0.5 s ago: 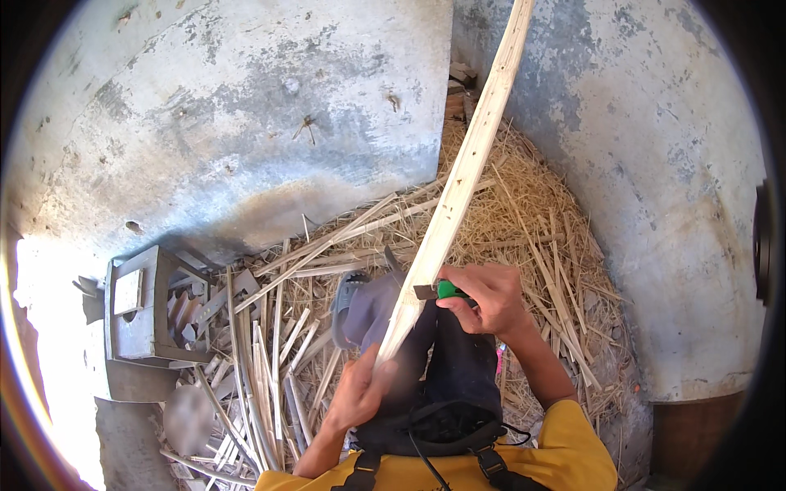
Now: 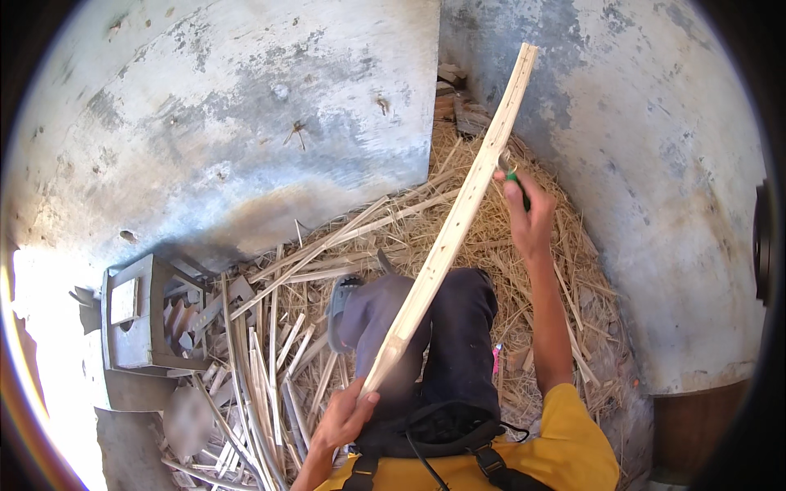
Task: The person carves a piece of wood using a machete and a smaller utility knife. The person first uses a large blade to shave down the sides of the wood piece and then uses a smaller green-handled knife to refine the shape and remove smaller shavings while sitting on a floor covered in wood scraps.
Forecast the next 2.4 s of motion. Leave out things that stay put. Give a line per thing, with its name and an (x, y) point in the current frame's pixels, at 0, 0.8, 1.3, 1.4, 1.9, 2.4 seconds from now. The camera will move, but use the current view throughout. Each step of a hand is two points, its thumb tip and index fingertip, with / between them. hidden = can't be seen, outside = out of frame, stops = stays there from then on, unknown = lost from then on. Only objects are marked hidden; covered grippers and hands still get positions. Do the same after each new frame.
long pale wooden slat: (456, 227) (444, 243) (429, 262) (434, 263) (453, 264) (467, 238)
green-handled utility knife: (517, 187) (516, 231) (514, 239) (515, 239) stops
left hand: (374, 393)/(375, 390) (302, 339)/(290, 325) (358, 330)/(334, 300) (360, 327)/(339, 304) (371, 340)/(355, 330) (370, 336)/(378, 343)
right hand: (503, 188)/(498, 176) (520, 198)/(504, 191) (522, 209)/(505, 200) (523, 211)/(506, 201) (526, 209)/(506, 197) (523, 214)/(500, 194)

